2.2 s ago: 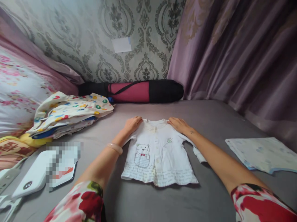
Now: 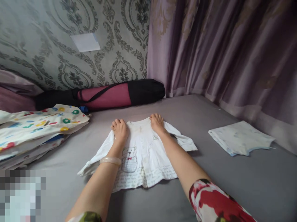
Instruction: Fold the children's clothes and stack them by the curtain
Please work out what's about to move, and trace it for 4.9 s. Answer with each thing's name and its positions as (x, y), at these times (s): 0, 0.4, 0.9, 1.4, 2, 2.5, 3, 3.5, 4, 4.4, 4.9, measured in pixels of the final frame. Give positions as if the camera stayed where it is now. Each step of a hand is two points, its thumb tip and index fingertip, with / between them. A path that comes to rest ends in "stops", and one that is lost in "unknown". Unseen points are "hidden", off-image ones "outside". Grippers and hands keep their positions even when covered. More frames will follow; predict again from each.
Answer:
left hand: (122, 124)/(123, 124) (124, 127)/(127, 125) (154, 130)/(156, 127) (161, 132)/(160, 127) (166, 135)/(164, 128) (167, 136)/(169, 132) (155, 122)/(159, 120) (154, 118)/(154, 119) (155, 118)/(152, 119) (155, 118)/(151, 118) (166, 129)/(161, 123)
right hand: (151, 118)/(151, 118) (164, 118)/(163, 120) (180, 143)/(179, 135) (188, 129)/(182, 127) (201, 127)/(196, 126) (194, 120)/(192, 118) (198, 122)/(198, 126) (197, 126)/(195, 125) (197, 122)/(195, 121) (198, 123)/(197, 123) (173, 125)/(172, 120)

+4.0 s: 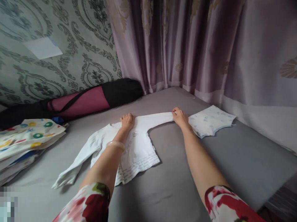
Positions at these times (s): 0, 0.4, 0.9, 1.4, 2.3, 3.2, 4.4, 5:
white baby cardigan with bear pocket: (120, 147) (120, 147) (123, 146) (123, 146) (125, 145) (123, 145) (127, 145) (126, 145)
left hand: (134, 116)/(133, 117) (134, 115)/(131, 117) (144, 124)/(140, 120) (139, 122)/(134, 117) (79, 157)/(72, 156) (48, 178)/(56, 164) (33, 173)/(40, 174) (41, 172)/(47, 173)
right hand: (172, 113)/(171, 112) (174, 113)/(174, 114) (151, 120)/(151, 115) (158, 117)/(160, 113) (151, 116)/(152, 112) (99, 136)/(99, 131) (97, 135)/(101, 128) (97, 135)/(102, 127)

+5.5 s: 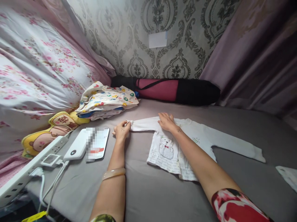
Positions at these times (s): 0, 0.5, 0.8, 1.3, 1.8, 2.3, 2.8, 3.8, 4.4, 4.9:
left hand: (130, 123)/(128, 123) (127, 120)/(128, 121) (127, 117)/(128, 118) (125, 120)/(127, 117) (125, 121)/(126, 119) (141, 117)/(140, 114) (152, 123)/(152, 118) (149, 122)/(152, 118) (148, 131)/(147, 129) (157, 154)/(151, 149)
right hand: (159, 121)/(159, 116) (158, 117)/(157, 117) (158, 115)/(157, 116) (157, 116)/(158, 115) (154, 119)/(156, 118) (159, 122)/(162, 116) (166, 122)/(169, 117) (181, 124)/(178, 119) (220, 162)/(219, 166) (214, 173)/(221, 182)

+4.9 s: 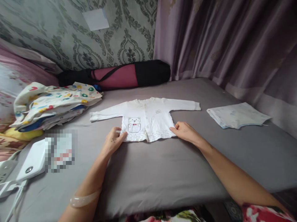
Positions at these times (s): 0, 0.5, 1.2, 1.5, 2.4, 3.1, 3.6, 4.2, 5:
left hand: (127, 132)/(122, 131) (125, 131)/(121, 126) (140, 143)/(140, 140) (142, 142)/(146, 135) (144, 132)/(144, 136) (113, 131)/(116, 133) (123, 132)/(119, 139) (121, 135)/(118, 136) (134, 139)/(140, 137)
right hand: (172, 128)/(177, 132) (168, 120)/(168, 118) (156, 127)/(152, 118) (157, 140)/(150, 130) (156, 121)/(158, 126) (174, 123)/(177, 129) (172, 128)/(176, 132) (172, 130)/(177, 129) (156, 116)/(155, 109)

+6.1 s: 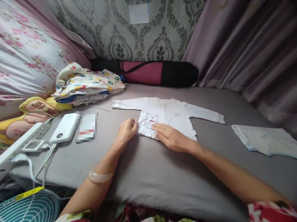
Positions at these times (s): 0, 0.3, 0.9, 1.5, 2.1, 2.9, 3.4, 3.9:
white baby cardigan with bear pocket: (165, 118) (164, 119) (164, 120) (164, 119) (164, 119) (164, 119) (159, 121) (158, 122)
left hand: (137, 124)/(136, 124) (138, 126)/(136, 128) (134, 129)/(132, 135) (128, 118)/(128, 120) (140, 127)/(145, 127) (142, 127)/(146, 127) (143, 124)/(146, 125) (176, 111)/(180, 108)
right hand: (157, 135)/(150, 128) (151, 108)/(153, 102) (137, 123)/(141, 113) (121, 144)/(119, 132) (146, 134)/(144, 123) (187, 103)/(180, 101) (218, 117)/(216, 116) (219, 116)/(217, 116)

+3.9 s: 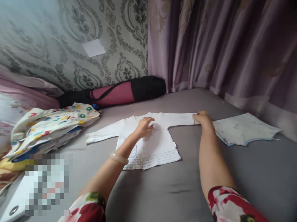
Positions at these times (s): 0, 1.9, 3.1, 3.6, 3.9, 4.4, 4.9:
left hand: (152, 126)/(155, 121) (139, 116)/(139, 117) (136, 123)/(138, 119) (138, 121)/(141, 116) (149, 121)/(148, 116) (147, 123)/(143, 119) (144, 121)/(139, 116)
right hand: (194, 117)/(193, 117) (157, 106)/(153, 107) unknown

